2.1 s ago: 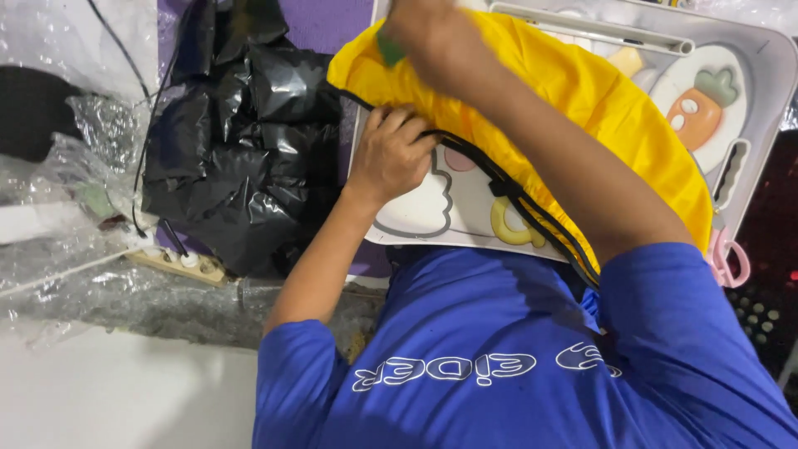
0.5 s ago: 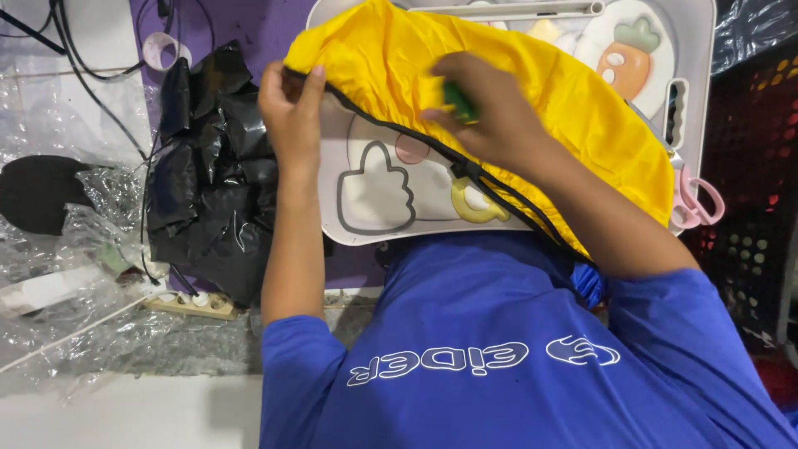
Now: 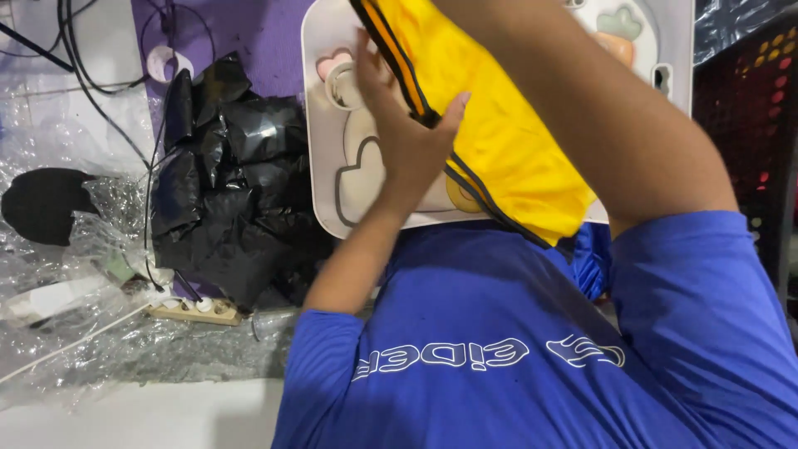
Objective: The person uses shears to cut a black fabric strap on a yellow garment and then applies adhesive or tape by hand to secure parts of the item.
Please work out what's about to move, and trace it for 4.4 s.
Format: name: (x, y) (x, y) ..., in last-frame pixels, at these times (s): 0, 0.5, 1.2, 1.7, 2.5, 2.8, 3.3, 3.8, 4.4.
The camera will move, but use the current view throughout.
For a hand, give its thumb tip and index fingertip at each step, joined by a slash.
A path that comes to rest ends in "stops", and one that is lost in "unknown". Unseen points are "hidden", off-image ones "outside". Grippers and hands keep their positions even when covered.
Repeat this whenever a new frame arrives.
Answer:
yellow fabric cover with black trim: (493, 118) (386, 15) (486, 92) (467, 90) (467, 100) (457, 98) (449, 85) (440, 92) (440, 100)
small green pad: hidden hidden (704, 164) (591, 155) (573, 52) (569, 64) (525, 19) (506, 43) (379, 90)
left hand: (456, 93)/(361, 32) (360, 39)/outside (427, 154)/(448, 84) (518, 210)/(537, 168) (493, 185)/(508, 174) (451, 161)/(452, 120) (447, 159)/(456, 124) (394, 144)/(399, 120) (406, 158)/(401, 119)

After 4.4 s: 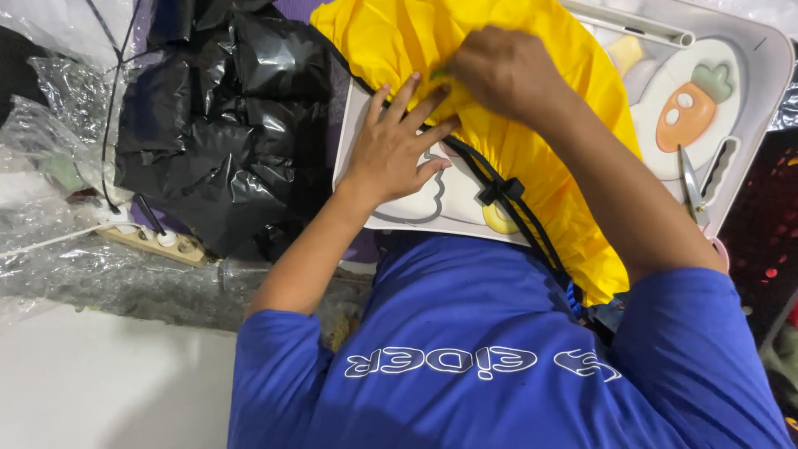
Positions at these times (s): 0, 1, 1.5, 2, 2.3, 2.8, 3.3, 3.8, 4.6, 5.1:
yellow fabric cover with black trim: (511, 112) (523, 107) (533, 127) (589, 113) (592, 110) (582, 112) (540, 111) (569, 125) (583, 123) (590, 123)
small green pad: (440, 72) (631, 182) (731, 239) (752, 253) (764, 261) hidden hidden hidden hidden hidden
left hand: (451, 163)/(460, 119) (451, 139)/(454, 102) (460, 156)/(481, 125) (563, 183)/(577, 168) (577, 217)/(620, 201) (591, 217)/(623, 203) (579, 219)/(625, 203) (524, 149)/(533, 132) (513, 144)/(541, 116) (524, 104)/(533, 117)

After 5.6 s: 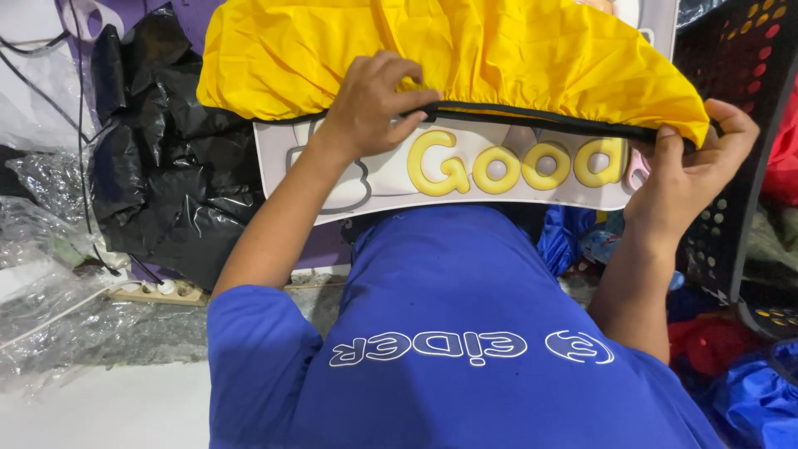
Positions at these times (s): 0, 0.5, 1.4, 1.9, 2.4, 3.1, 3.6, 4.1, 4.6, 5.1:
yellow fabric cover with black trim: (459, 60) (493, 69) (370, 69) (363, 74) (372, 77) (408, 92) (410, 93) (434, 95) (451, 78) (453, 63)
left hand: (423, 114)/(436, 95) (283, 85)/(260, 50) (247, 119)/(250, 129) (251, 125)/(270, 116) (248, 130)/(266, 125) (294, 159)/(290, 147) outside outside unknown
right hand: (672, 131)/(711, 112) (777, 135)/(752, 163) (264, 135)/(278, 120) (309, 163)/(283, 144) (449, 118)/(426, 72) (498, 134)/(471, 91) (488, 131)/(458, 103) (508, 126)/(478, 103) (537, 125)/(509, 61) (467, 72)/(480, 19)

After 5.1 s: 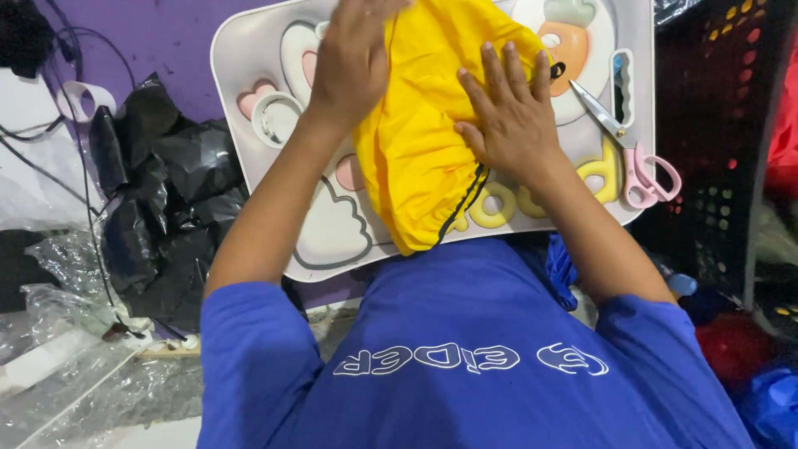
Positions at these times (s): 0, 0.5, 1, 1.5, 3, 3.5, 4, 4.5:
yellow fabric cover with black trim: (439, 118) (442, 117) (445, 110) (449, 105) (438, 103) (437, 101) (437, 93) (432, 90)
left hand: (375, 31)/(404, 3) (377, 185)/(422, 154) (395, 159)/(411, 147) (387, 145)/(369, 160) (391, 117)/(384, 125) (381, 117)/(381, 115) (385, 102)/(386, 95) (368, 147)/(377, 128)
right hand: (454, 122)/(460, 68) (481, 184)/(481, 121) (421, 255)/(433, 186) (448, 207)/(456, 161) (491, 130)/(480, 124) (473, 135)/(472, 130) (465, 218)/(464, 132) (480, 157)/(453, 148)

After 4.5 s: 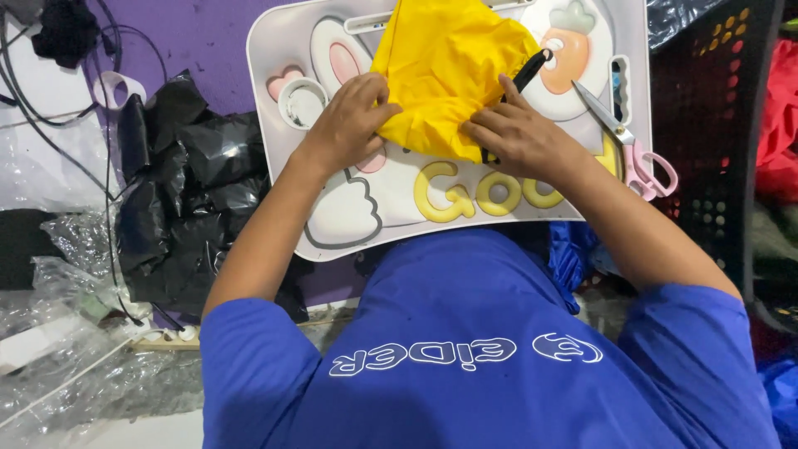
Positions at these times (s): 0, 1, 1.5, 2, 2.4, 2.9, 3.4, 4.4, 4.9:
yellow fabric cover with black trim: (449, 75) (439, 60) (444, 56) (441, 70) (447, 86) (453, 91) (463, 97) stops
left hand: (386, 127)/(397, 107) (405, 17)/(402, 4) (447, 75)/(438, 42) (453, 155)/(449, 126) (446, 168)/(441, 145) (447, 158)/(439, 147) (442, 169)/(433, 99) (437, 149)/(433, 114) (441, 157)/(434, 116)
right hand: (490, 142)/(466, 130) (498, 86)/(513, 69) (489, 93)/(509, 81) (451, 150)/(465, 135) (513, 64)/(528, 49) (480, 27)/(487, 12) (500, 40)/(508, 33) (458, 93)/(446, 60) unknown

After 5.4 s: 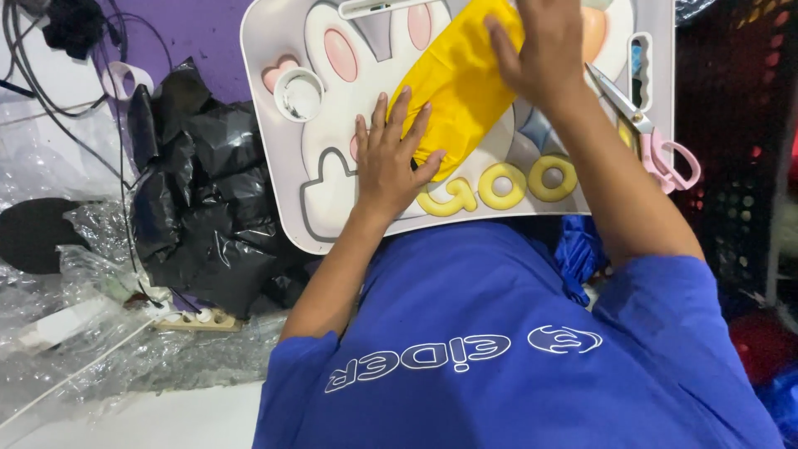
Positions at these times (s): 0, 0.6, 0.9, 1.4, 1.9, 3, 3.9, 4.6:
yellow fabric cover with black trim: (464, 87) (466, 85) (470, 85) (470, 88) (468, 76) (473, 66) (482, 65) (484, 61)
left hand: (441, 153)/(431, 105) (447, 159)/(415, 106) (421, 191)/(430, 127) (431, 158)/(430, 131) (433, 123)/(439, 74) (442, 40)/(427, 46) (483, 84)/(475, 22) (467, 117)/(471, 37)
right hand: (474, 62)/(477, 17) (444, 209)/(430, 131) (442, 206)/(423, 143) (451, 177)/(434, 142) (462, 155)/(486, 78) (502, 57)/(503, 45) (508, 45)/(501, 30) (484, 128)/(478, 45)

